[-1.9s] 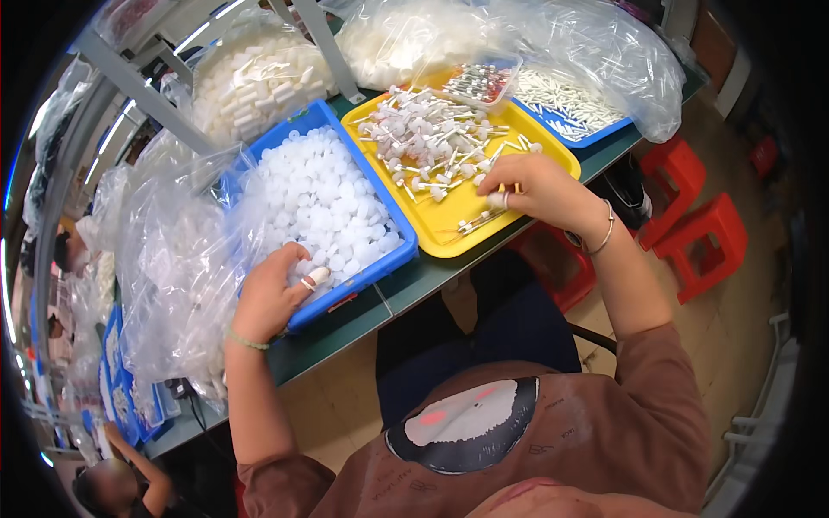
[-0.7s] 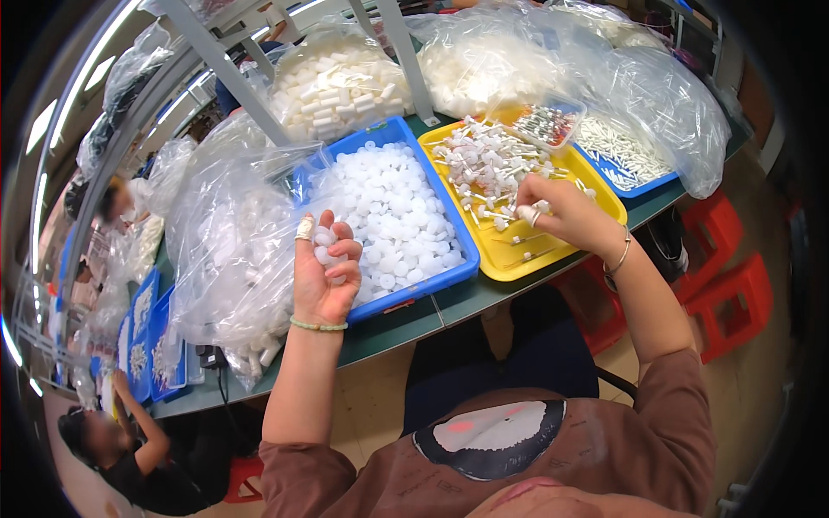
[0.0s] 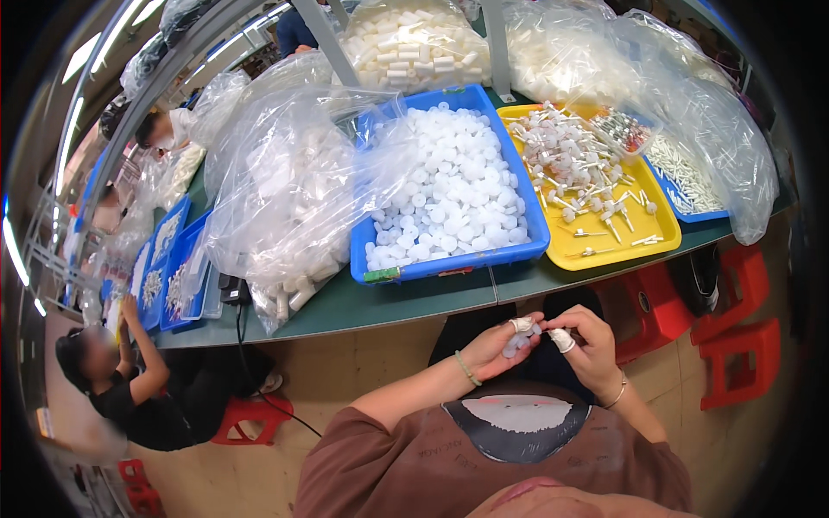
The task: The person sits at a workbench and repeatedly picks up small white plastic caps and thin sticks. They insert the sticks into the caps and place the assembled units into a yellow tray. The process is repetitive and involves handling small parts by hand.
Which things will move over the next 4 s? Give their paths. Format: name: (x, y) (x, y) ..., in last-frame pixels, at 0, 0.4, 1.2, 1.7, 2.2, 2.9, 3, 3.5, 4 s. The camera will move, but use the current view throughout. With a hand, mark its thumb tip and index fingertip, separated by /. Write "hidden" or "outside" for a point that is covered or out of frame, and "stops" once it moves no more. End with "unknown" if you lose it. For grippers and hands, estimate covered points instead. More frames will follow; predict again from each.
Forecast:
thin white wired stick: hidden hidden (552, 330) hidden hidden hidden hidden hidden (548, 351)
left hand: (526, 321)/(539, 316) (519, 321)/(527, 317) (518, 320)/(531, 319) (522, 330)/(530, 317) (534, 322)/(543, 313) (545, 309)/(550, 296) (549, 308)/(556, 298) (550, 321)/(555, 321) (535, 346)/(539, 335)
right hand: (555, 336)/(555, 326) (540, 331)/(543, 324) (541, 333)/(548, 327) (542, 334)/(547, 325) (550, 329)/(553, 323) (557, 313)/(560, 312) (558, 313)/(561, 314) (557, 333)/(558, 331) (654, 209)/(650, 203)

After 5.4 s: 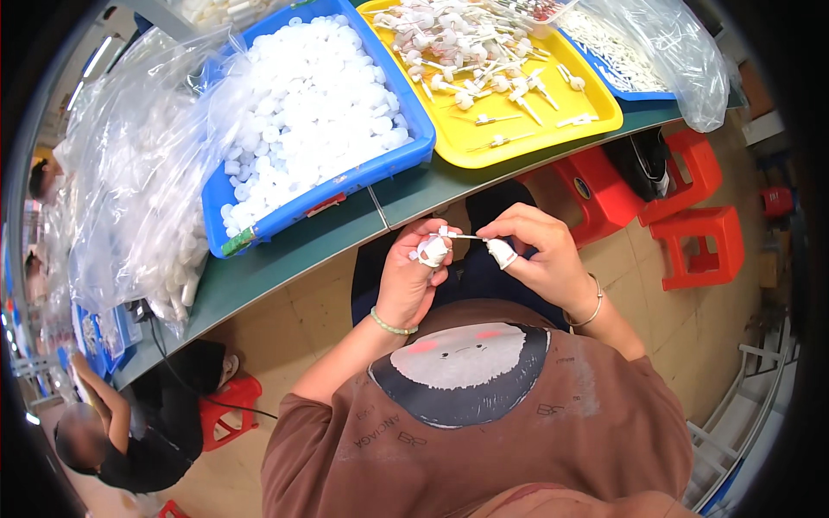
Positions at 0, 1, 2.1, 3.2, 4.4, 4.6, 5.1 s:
handful of white plastic caps: (426, 256) (430, 258) (441, 266) (441, 260) (434, 265) stops
thin white wired stick: (464, 237) (463, 240) (497, 125) hidden hidden hidden hidden
thin white wired stick: (488, 120) (488, 120) hidden hidden (468, 242) (474, 239) (467, 238)
right hand: (502, 250)/(491, 231) (487, 247)/(484, 231) (525, 140)/(524, 127) (505, 222)/(486, 209) (482, 253)/(469, 238) (480, 245)/(476, 229) (478, 249)/(476, 234)

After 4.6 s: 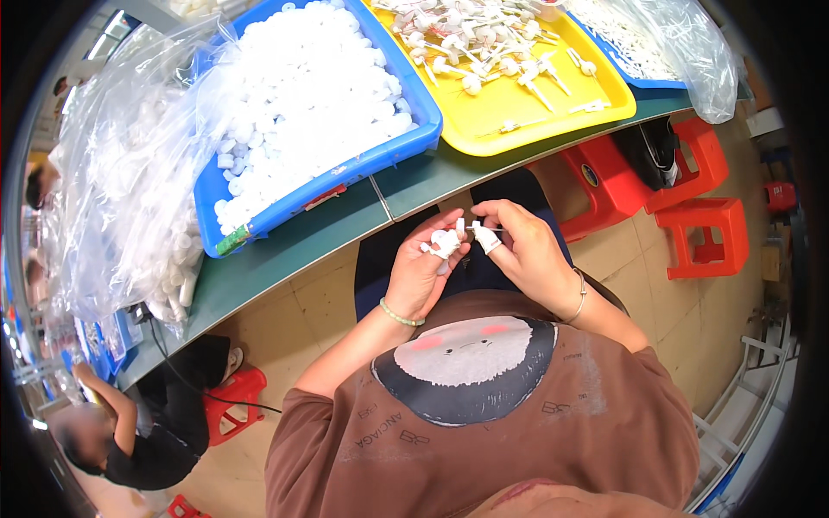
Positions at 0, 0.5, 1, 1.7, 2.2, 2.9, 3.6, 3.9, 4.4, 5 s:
thin white wired stick: (482, 229) (474, 228) (477, 234) (475, 236) (474, 237) (477, 228) (473, 228) (472, 228) (506, 128) (471, 114)
left hand: (451, 236)/(455, 212) (448, 233)/(457, 217) (455, 239)/(463, 222) (454, 237)/(462, 228) (445, 229)/(457, 226) (441, 231)/(453, 221) (443, 237)/(450, 223) (450, 235)/(454, 216) (449, 233)/(459, 215) (447, 234)/(468, 221)
right hand: (488, 236)/(485, 219) (486, 240)/(484, 224) (488, 240)/(487, 232) (476, 248)/(475, 235) (587, 57)/(583, 52) (525, 228)/(515, 214) (507, 238)/(497, 222) (493, 242)/(481, 221) (518, 135)/(518, 108) (526, 119)/(517, 111)

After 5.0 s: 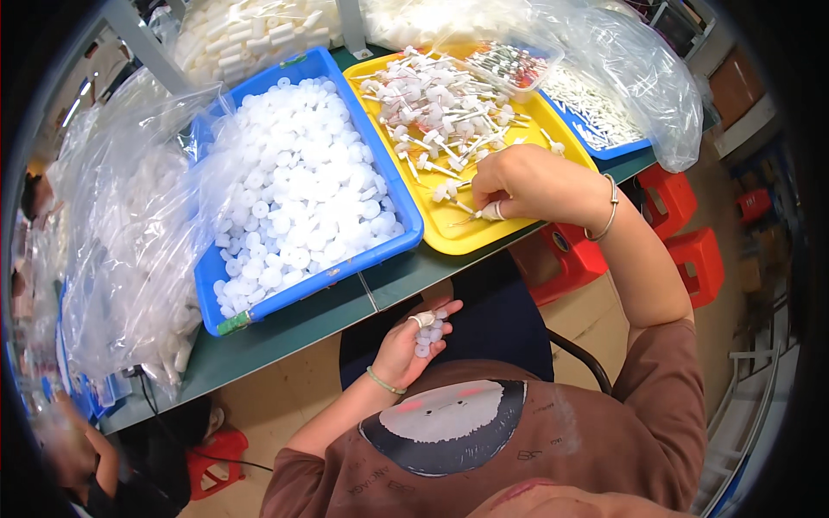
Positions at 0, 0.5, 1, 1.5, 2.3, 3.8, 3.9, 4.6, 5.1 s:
thin white wired stick: hidden hidden hidden (472, 304) (466, 309) hidden hidden (453, 309) (449, 308)
left hand: (427, 313)/(446, 300) (424, 310)/(436, 296) (421, 308)/(436, 295) (425, 313)/(436, 299) (423, 311)/(433, 292) (430, 314)/(434, 301) (430, 313)/(434, 302) (427, 312)/(437, 298) (416, 317)/(427, 296)
right hand: (498, 207)/(490, 200) (497, 202)/(495, 193) (500, 276)/(487, 266) (458, 311)/(459, 301) (454, 318)/(457, 307) (448, 319)/(452, 312) (446, 325)/(451, 315) (549, 185)/(547, 181) (502, 304)/(498, 292)

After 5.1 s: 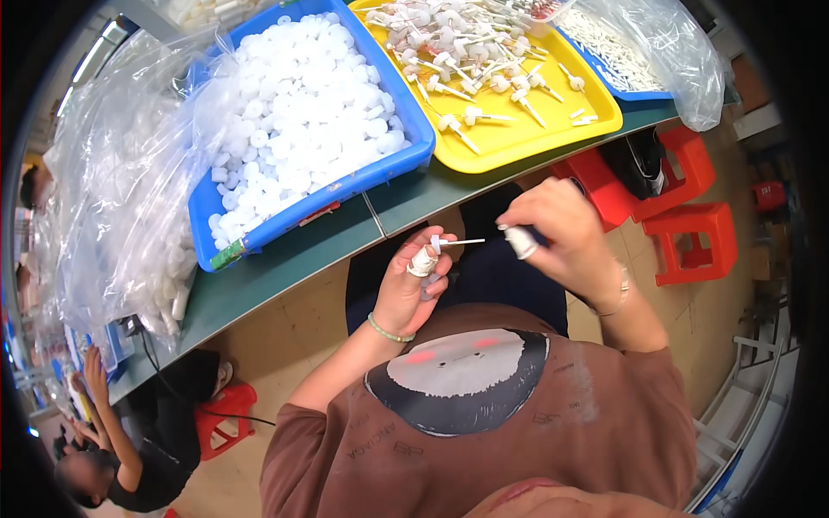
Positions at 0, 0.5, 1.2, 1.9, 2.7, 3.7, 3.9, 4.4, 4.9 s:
handful of white plastic caps: (427, 280) (424, 281) (436, 279) (430, 272) (435, 265) stops
clear plastic container: (531, 9) (531, 9) (531, 9) (531, 9) outside (554, 21) (559, 34) (569, 35) (569, 40)
left hand: (426, 249)/(438, 228) (423, 250)/(433, 230) (442, 253)/(449, 232) (428, 253)/(446, 239) (432, 237)/(454, 233) stops
right hand: (518, 236)/(515, 221) (499, 256)/(487, 237) (478, 251)/(468, 240) (603, 95)/(595, 72) (581, 11)/outside (618, 38)/(610, 22) (614, 48)/(608, 28) (605, 70)/(612, 50) (619, 64)/(619, 41)

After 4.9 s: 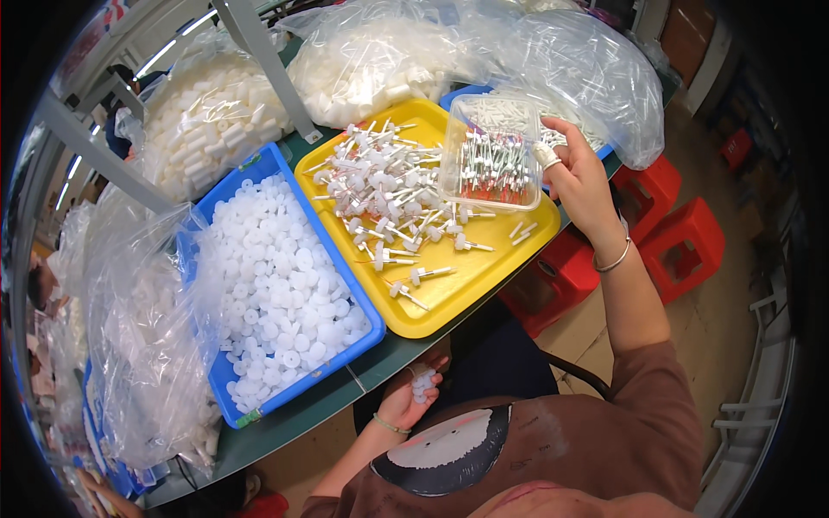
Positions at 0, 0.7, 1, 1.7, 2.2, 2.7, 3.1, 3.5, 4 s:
clear plastic container: (494, 158) (507, 167) (506, 180) (497, 181) (503, 182) (511, 182) (503, 176) (501, 171) (503, 165)
right hand: (547, 159)/(544, 128) (540, 197)/(543, 175) (534, 214)/(534, 202) (516, 227)/(483, 210) (504, 223)/(493, 214) (543, 148)/(506, 142) (536, 142)/(506, 136) (533, 144)/(515, 141) (532, 152)/(521, 146)

